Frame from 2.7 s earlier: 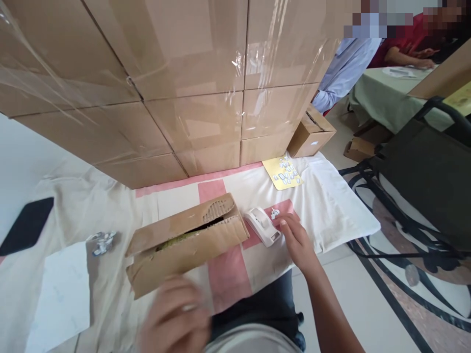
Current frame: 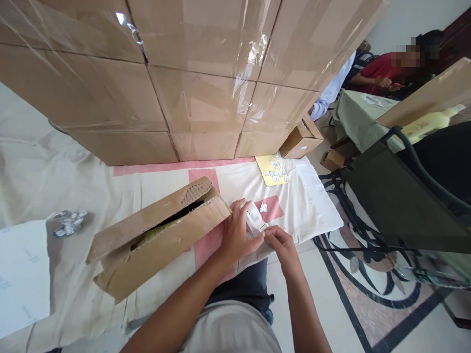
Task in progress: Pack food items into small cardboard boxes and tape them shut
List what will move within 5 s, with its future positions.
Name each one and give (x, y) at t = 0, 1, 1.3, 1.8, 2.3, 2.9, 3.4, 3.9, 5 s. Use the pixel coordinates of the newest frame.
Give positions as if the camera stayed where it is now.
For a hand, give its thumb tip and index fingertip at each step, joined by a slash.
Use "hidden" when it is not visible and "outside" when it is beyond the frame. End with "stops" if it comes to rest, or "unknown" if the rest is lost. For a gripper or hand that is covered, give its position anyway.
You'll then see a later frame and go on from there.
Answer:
long brown cardboard box: (158, 238) (158, 238) (158, 238) (158, 238) (158, 238) (158, 238) (158, 238) (158, 238) (176, 222)
piece of clear tape: (264, 231) (266, 230) (266, 231) (264, 230) (267, 231) (270, 239) (259, 271) (213, 292) (102, 260)
left hand: (261, 230)/(254, 203) (260, 227)/(252, 203) (261, 226)/(249, 201) (257, 218)/(252, 203) (257, 219)/(253, 202) (255, 219)/(253, 205) (263, 273)/(262, 265) (210, 298)/(211, 286) (102, 263)/(101, 268)
right hand: (265, 231)/(266, 241) (266, 231)/(265, 239) (266, 231)/(265, 239) (265, 230)/(265, 239) (267, 233)/(267, 241) (271, 237)/(269, 242) (257, 271)/(253, 277) (219, 293)/(212, 304) (147, 234)/(143, 205)

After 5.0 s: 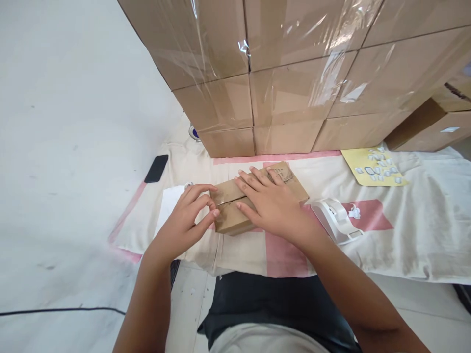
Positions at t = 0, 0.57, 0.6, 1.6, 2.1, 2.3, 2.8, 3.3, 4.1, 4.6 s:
piece of clear tape: (216, 207) (219, 204) (219, 204) (217, 197) (218, 198) (219, 198) (220, 200) (217, 200) (219, 206) (219, 206)
left hand: (216, 210)/(214, 214) (219, 209)/(215, 205) (219, 208)/(215, 204) (199, 190)/(197, 210) (211, 189)/(215, 204) (207, 189)/(211, 208) (218, 193)/(217, 206) (206, 195)/(208, 215) (217, 210)/(214, 209) (217, 209)/(215, 206)

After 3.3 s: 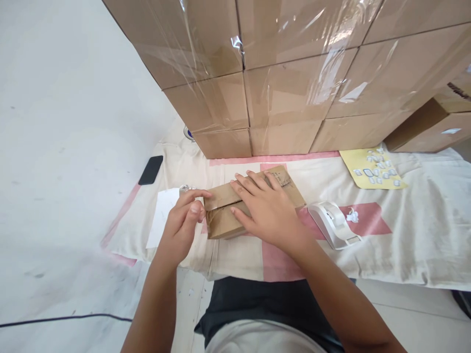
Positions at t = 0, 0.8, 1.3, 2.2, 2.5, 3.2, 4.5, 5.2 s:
left hand: (198, 202)/(200, 222) (211, 216)/(208, 216) (210, 216)/(209, 213) (210, 216)/(207, 216) (211, 216)/(208, 215) (213, 216)/(210, 216) (214, 213)/(208, 215) (215, 209)/(207, 210)

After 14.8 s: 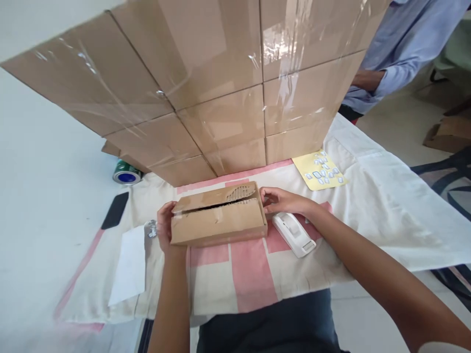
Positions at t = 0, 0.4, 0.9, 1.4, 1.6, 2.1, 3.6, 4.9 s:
long brown cardboard box: (219, 214) (222, 216) (221, 219) (219, 222) (221, 221) (223, 225) (223, 222) (226, 226)
piece of clear tape: (177, 212) (179, 220) (174, 218) (172, 223) (175, 223) (176, 235) (175, 231) (161, 234)
right hand: (261, 212)/(264, 204) (261, 212)/(263, 204) (261, 208)/(265, 204) (254, 218)/(259, 208) (251, 215)/(251, 210) (260, 203)/(266, 209) (255, 219)/(259, 229) (250, 222)/(253, 224)

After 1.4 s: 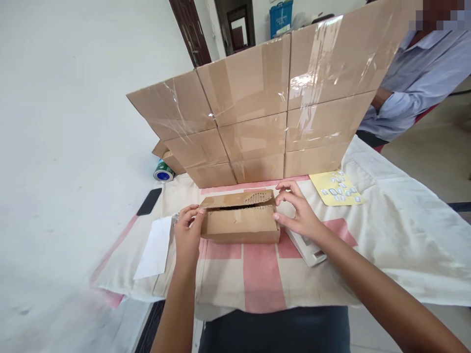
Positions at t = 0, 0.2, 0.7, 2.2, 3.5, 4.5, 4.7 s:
left hand: (203, 209)/(204, 216) (205, 210)/(206, 216) (208, 216)/(207, 225) (206, 215)/(206, 221) (203, 208)/(195, 211) unknown
right hand: (271, 214)/(276, 208) (268, 213)/(268, 209) (277, 204)/(282, 209) (271, 217)/(274, 225) (268, 218)/(270, 219) (246, 218)/(250, 217) (245, 219)/(249, 216)

